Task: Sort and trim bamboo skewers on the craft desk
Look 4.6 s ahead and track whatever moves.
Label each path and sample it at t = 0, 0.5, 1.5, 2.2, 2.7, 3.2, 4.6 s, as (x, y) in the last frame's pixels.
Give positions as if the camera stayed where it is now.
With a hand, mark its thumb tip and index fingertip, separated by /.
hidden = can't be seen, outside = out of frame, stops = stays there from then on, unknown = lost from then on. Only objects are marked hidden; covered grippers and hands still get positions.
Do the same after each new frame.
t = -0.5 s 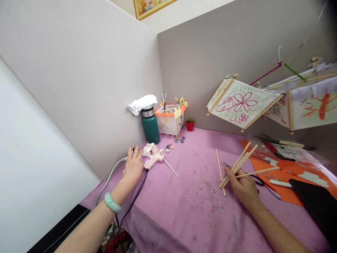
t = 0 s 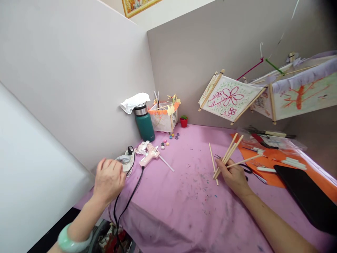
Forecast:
bunch of bamboo skewers: (227, 157) (215, 159) (191, 159) (203, 157) (203, 160) (201, 162) (201, 166)
right hand: (217, 161)/(218, 165) (206, 166)/(207, 173) (197, 182)/(195, 184) (200, 175)/(196, 175) (200, 175)/(199, 178) (199, 175)/(198, 179) (199, 179)/(196, 179)

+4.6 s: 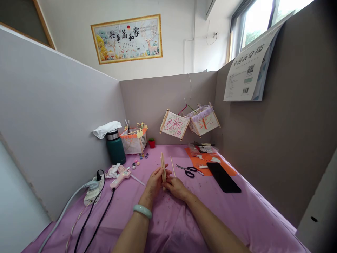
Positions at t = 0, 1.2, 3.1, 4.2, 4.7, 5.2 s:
bunch of bamboo skewers: (163, 171) (161, 170) (177, 205) (172, 209) (174, 209) (169, 203)
left hand: (163, 168)/(168, 165) (164, 168)/(166, 169) (175, 208)/(176, 213) (172, 208)/(173, 209) (171, 208)/(173, 210) (166, 202)/(170, 204)

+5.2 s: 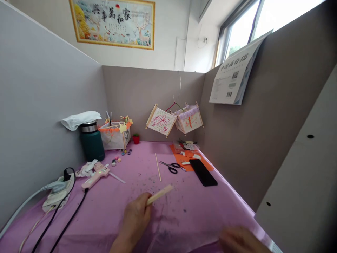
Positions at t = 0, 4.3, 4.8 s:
bunch of bamboo skewers: (151, 200) (143, 169) (154, 166)
left hand: (148, 200)/(151, 202) (147, 175)/(148, 185) (156, 172)/(156, 176)
right hand: (215, 216)/(208, 208) (166, 183)/(162, 179) (152, 167)/(153, 172)

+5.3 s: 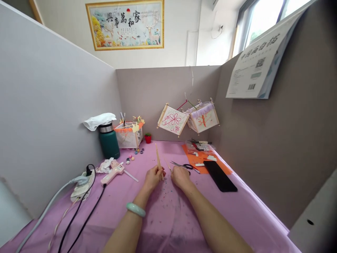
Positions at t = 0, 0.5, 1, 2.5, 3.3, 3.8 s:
bunch of bamboo skewers: (160, 165) (158, 163) (158, 163) (165, 166) stops
single bamboo skewer: (171, 171) (170, 175) (191, 159) (198, 161) stops
left hand: (163, 170)/(163, 170) (164, 169)/(162, 169) (164, 169)/(162, 169) (169, 174)/(169, 178) stops
right hand: (173, 173)/(173, 173) (170, 174)/(175, 173) (195, 164)/(196, 163) (164, 170)/(163, 172) (165, 169)/(167, 175) (165, 170)/(164, 174)

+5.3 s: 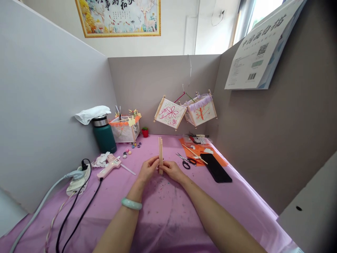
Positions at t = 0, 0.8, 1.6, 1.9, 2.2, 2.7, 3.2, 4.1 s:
right hand: (159, 166)/(158, 170) (157, 172)/(159, 175) (159, 171)/(156, 174) (158, 174)/(157, 175) (158, 171)/(156, 174) (157, 173)/(156, 175) (157, 174)/(156, 175) (157, 176)/(156, 178)

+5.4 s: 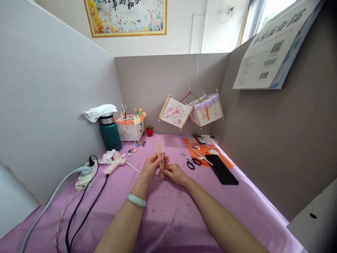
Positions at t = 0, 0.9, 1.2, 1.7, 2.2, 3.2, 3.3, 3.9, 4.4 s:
black-handled scissors: (190, 161) (190, 161) (190, 161) (190, 161) (190, 161) (189, 160) (189, 159) (178, 155) (172, 158)
left hand: (163, 157)/(164, 154) (162, 157)/(166, 154) (163, 157)/(167, 154) (160, 155)/(166, 152) (162, 156)/(165, 156) (158, 154)/(161, 152) (158, 154)/(161, 151) (160, 154)/(162, 152) (157, 151)/(162, 155)
right hand: (161, 171)/(162, 176) (162, 172)/(160, 174) (162, 172)/(160, 174) (162, 173)/(162, 176) (161, 177)/(162, 177) (188, 160)/(189, 160) (190, 161)/(190, 160) (180, 154)/(180, 153) (173, 164)/(169, 154)

